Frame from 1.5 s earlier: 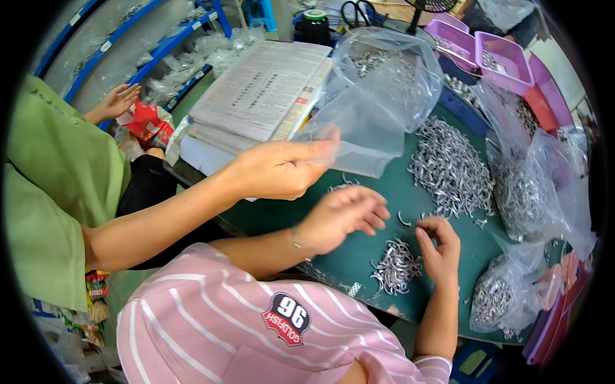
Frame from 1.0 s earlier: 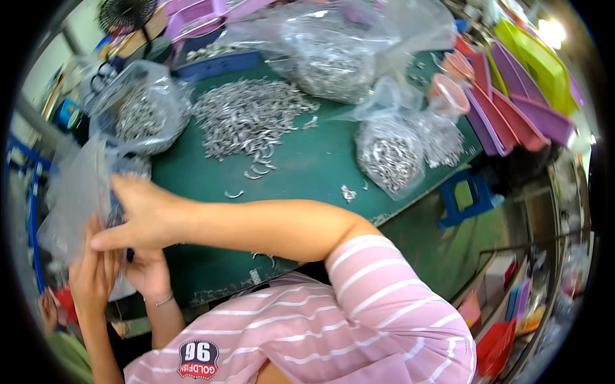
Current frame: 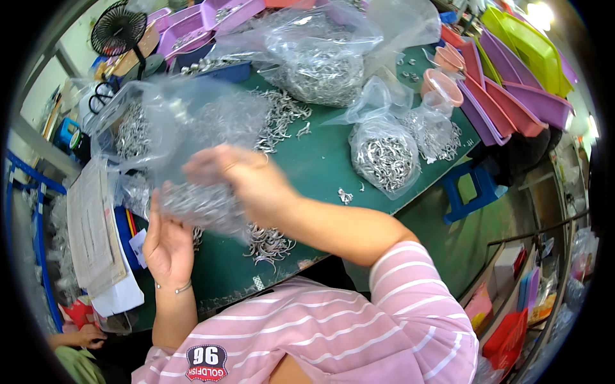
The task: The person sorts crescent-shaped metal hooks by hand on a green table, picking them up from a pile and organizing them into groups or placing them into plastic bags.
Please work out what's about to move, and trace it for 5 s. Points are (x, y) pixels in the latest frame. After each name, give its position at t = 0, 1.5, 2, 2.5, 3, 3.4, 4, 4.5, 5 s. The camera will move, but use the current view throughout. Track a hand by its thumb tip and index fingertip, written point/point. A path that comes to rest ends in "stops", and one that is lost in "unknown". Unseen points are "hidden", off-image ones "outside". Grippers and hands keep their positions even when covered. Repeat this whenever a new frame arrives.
small clear plastic bag of metal hooks: (200, 168) (421, 91) (425, 90) (421, 84) (423, 80) (420, 77) (402, 76) hidden hidden
curved silver metal hook: hidden hidden hidden hidden hidden hidden hidden (262, 178) (253, 207)
left hand: (151, 218)/(155, 189) (189, 211)/(196, 200) (191, 213)/(197, 202) (193, 212)/(199, 202) (194, 213)/(200, 201) (194, 214)/(199, 202) (196, 217)/(202, 204) (196, 211)/(202, 201) (242, 220)/(241, 205)
right hand: (218, 151)/(195, 163) (413, 74)/(410, 62) (387, 106)/(389, 102) (417, 74)/(425, 70) (432, 59)/(434, 63) (431, 66)/(430, 67) (379, 102)/(375, 91) (277, 177)/(273, 174) (262, 211)/(258, 209)

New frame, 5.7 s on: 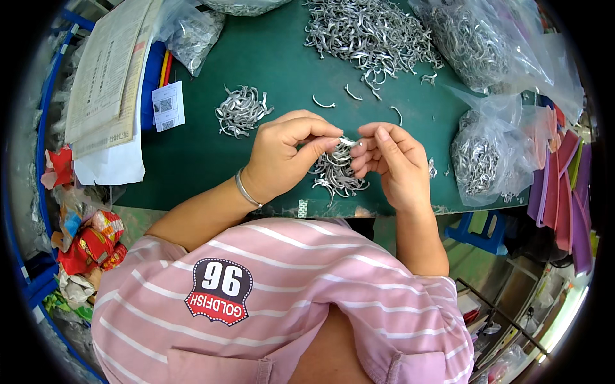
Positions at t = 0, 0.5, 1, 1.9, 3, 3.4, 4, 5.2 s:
curved silver metal hook: (348, 142) (355, 146) (352, 151) (346, 155) hidden hidden hidden hidden
curved silver metal hook: (398, 114) (398, 114) (398, 114) (398, 114) (356, 140) (338, 151) (340, 172) hidden
curved silver metal hook: (323, 104) (323, 104) (323, 104) (323, 104) (323, 104) (323, 104) (323, 104) (326, 154)
left hand: (332, 142)/(336, 134) (333, 148)/(339, 142) (338, 155)/(343, 139) (336, 143)/(336, 155) (319, 144)/(321, 138) (321, 155)/(321, 148) (325, 172)/(327, 158) (321, 159)/(320, 152)
right hand: (380, 129)/(360, 129) (372, 142)/(359, 137) (356, 168)/(362, 143) (353, 165)/(358, 150) (356, 138)/(353, 132) (344, 163)/(345, 156) (346, 180)/(362, 163) (359, 150)/(360, 145)

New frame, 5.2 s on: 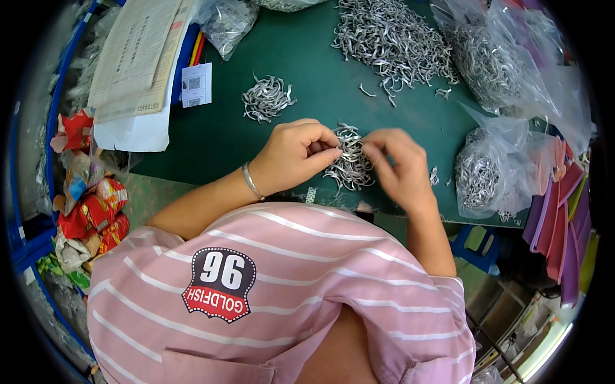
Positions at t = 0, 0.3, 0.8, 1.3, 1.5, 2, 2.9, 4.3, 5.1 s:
curved silver metal hook: (367, 92) (366, 90) (357, 126) (305, 99) (269, 82) (282, 86) (271, 61) stops
curved silver metal hook: hidden hidden hidden hidden hidden (389, 95) (364, 138) hidden hidden
left hand: (334, 152)/(334, 146) (338, 147)/(338, 135) (350, 134)/(353, 126) (297, 89)/(298, 82) (259, 75)/(261, 70) (269, 77)/(271, 71) (351, 133)/(356, 127) (353, 127)/(356, 116) (346, 125)/(349, 122)
right hand: (370, 150)/(371, 145) (380, 99)/(378, 95) (359, 136)/(360, 132) (402, 120)/(404, 117) (395, 106)/(401, 104) (399, 110)/(402, 109) (373, 139)/(384, 133) (371, 138)/(372, 135) (387, 119)/(382, 116)

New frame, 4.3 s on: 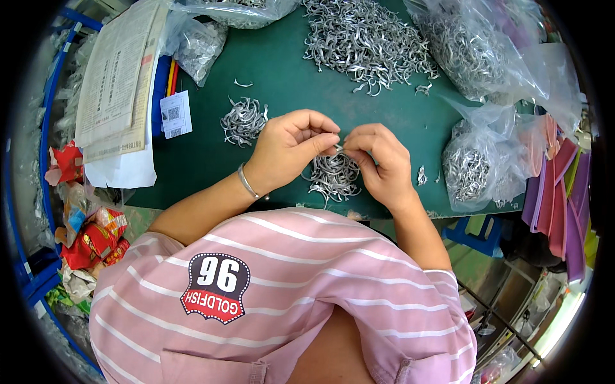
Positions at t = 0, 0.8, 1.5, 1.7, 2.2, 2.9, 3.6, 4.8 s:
curved silver metal hook: hidden (365, 123) (478, 156) hidden hidden hidden hidden hidden
curved silver metal hook: hidden hidden hidden hidden (368, 115) (367, 119) (345, 160) (496, 147)
left hand: (331, 140)/(334, 128) (325, 139)/(328, 134) (327, 152)/(330, 141) (329, 152)/(334, 142) (317, 151)/(320, 144) (325, 152)/(328, 143) (337, 156)/(340, 146) (314, 144)/(318, 136)
right hand: (352, 148)/(351, 145) (366, 125)/(361, 122) (477, 159)/(480, 156) (451, 134)/(454, 126) (391, 118)/(383, 109) (379, 121)/(380, 115) (353, 166)/(357, 162) (496, 148)/(497, 144)

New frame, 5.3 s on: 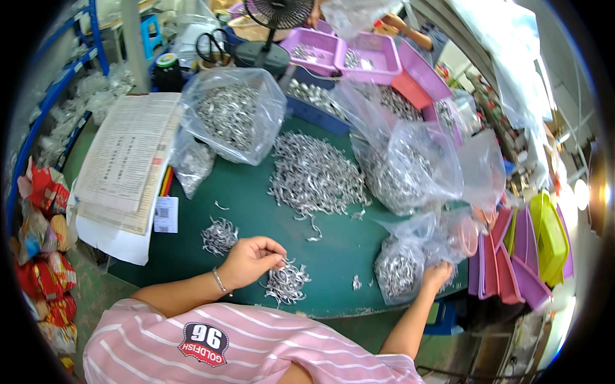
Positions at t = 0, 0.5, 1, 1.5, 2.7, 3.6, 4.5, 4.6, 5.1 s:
curved silver metal hook: hidden hidden (312, 239) (315, 237) (258, 247) hidden hidden hidden hidden
curved silver metal hook: hidden hidden hidden hidden (304, 244) (289, 271) hidden hidden hidden
curved silver metal hook: hidden hidden hidden hidden (305, 229) (305, 229) (310, 265) (308, 265) (293, 274)
left hand: (279, 256)/(283, 254) (286, 253)/(288, 251) (276, 256)/(283, 253) (274, 258)/(276, 254) (250, 242)/(252, 236) (279, 269)/(283, 265) (285, 269)/(285, 264) (284, 267)/(285, 264) (287, 274)/(292, 271)
right hand: (436, 266)/(442, 258) (294, 266)/(296, 262) (292, 278)/(293, 271) (317, 243)/(318, 239) (327, 237)/(327, 231) (300, 274)/(298, 273) (311, 273)/(319, 260) (309, 274)/(318, 258) (305, 272)/(307, 266)

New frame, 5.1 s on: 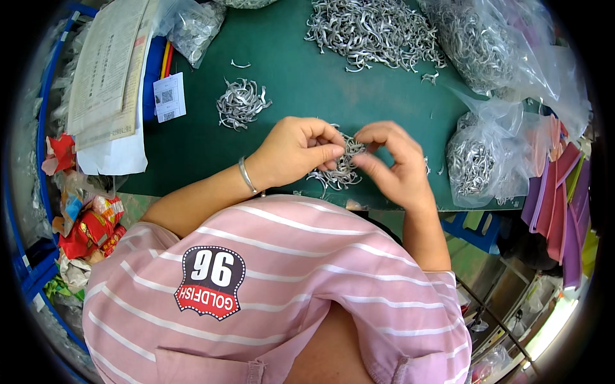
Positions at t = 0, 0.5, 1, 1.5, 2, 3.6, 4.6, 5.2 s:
curved silver metal hook: hidden hidden (380, 109) (383, 120) (347, 137) hidden hidden hidden
left hand: (338, 150)/(344, 145) (324, 144)/(332, 141) (327, 140)/(332, 136) (339, 143)/(345, 130) (343, 131)/(344, 128) (341, 146)/(347, 136) (334, 146)/(339, 140) (330, 146)/(335, 139)
right hand: (363, 148)/(366, 139) (385, 105)/(367, 92) (384, 118)/(387, 110) (400, 119)/(395, 115) (398, 116)/(394, 100) (365, 145)/(375, 132) (378, 107)/(384, 102) (386, 99)/(387, 96)

